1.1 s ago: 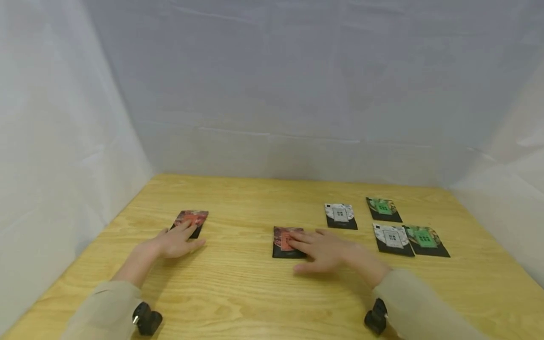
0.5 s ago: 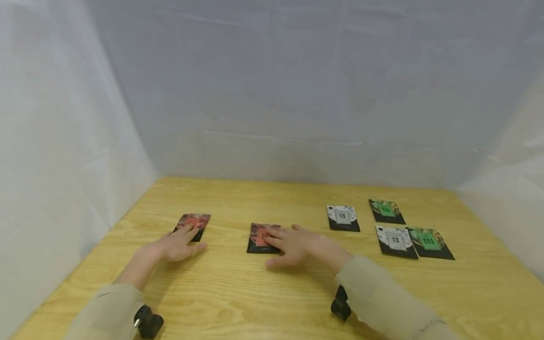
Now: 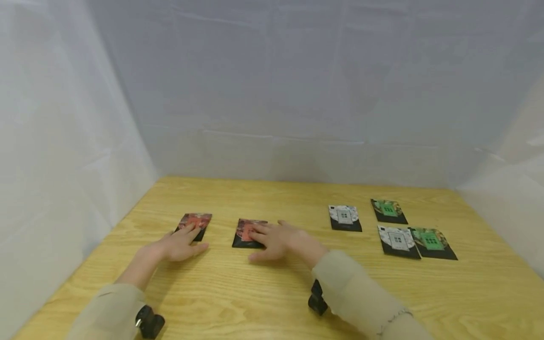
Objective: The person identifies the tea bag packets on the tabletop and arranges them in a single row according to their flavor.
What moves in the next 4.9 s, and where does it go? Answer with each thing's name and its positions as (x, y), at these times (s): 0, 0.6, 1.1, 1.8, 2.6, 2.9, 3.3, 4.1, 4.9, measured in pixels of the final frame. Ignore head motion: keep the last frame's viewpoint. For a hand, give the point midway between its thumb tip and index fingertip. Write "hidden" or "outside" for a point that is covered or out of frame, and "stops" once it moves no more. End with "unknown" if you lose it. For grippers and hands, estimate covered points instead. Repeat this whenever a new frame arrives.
white tea bag packet: (345, 218) (345, 218) (345, 218) (345, 218) (345, 218) (344, 218) (343, 220) hidden (315, 231)

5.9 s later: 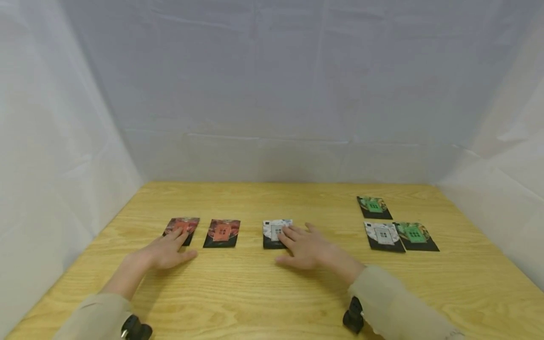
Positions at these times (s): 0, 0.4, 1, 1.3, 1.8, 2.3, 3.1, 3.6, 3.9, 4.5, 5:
white tea bag packet: (384, 237) (384, 237) (384, 237) (384, 237) (384, 237) (384, 237) (384, 237) (383, 236) (380, 236) (364, 237) (347, 238)

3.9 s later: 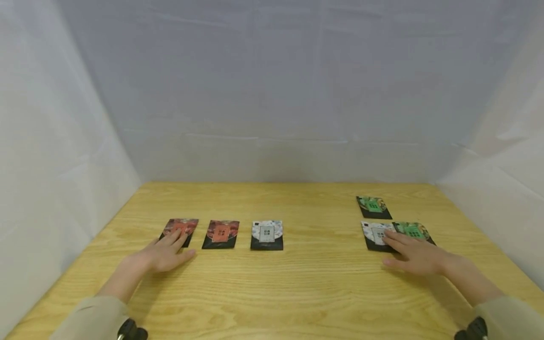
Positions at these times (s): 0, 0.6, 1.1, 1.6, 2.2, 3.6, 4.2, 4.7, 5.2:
white tea bag packet: (380, 236) (363, 237) (346, 238) (332, 237) (316, 236) (312, 235) stops
right hand: (372, 245) (356, 247) (340, 247) (325, 247) (310, 246) (316, 232) (351, 209) (360, 209) (361, 215)

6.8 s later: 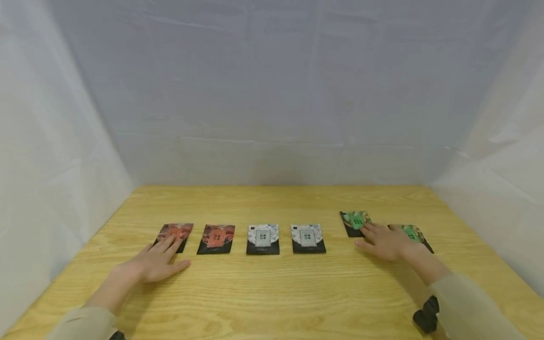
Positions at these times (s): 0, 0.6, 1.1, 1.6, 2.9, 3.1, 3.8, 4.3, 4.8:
green tea bag packet: (357, 224) (353, 233) (349, 238) stops
right hand: (347, 233) (343, 244) (339, 249) (339, 250) (355, 242) (369, 240) (398, 245) (398, 249) unknown

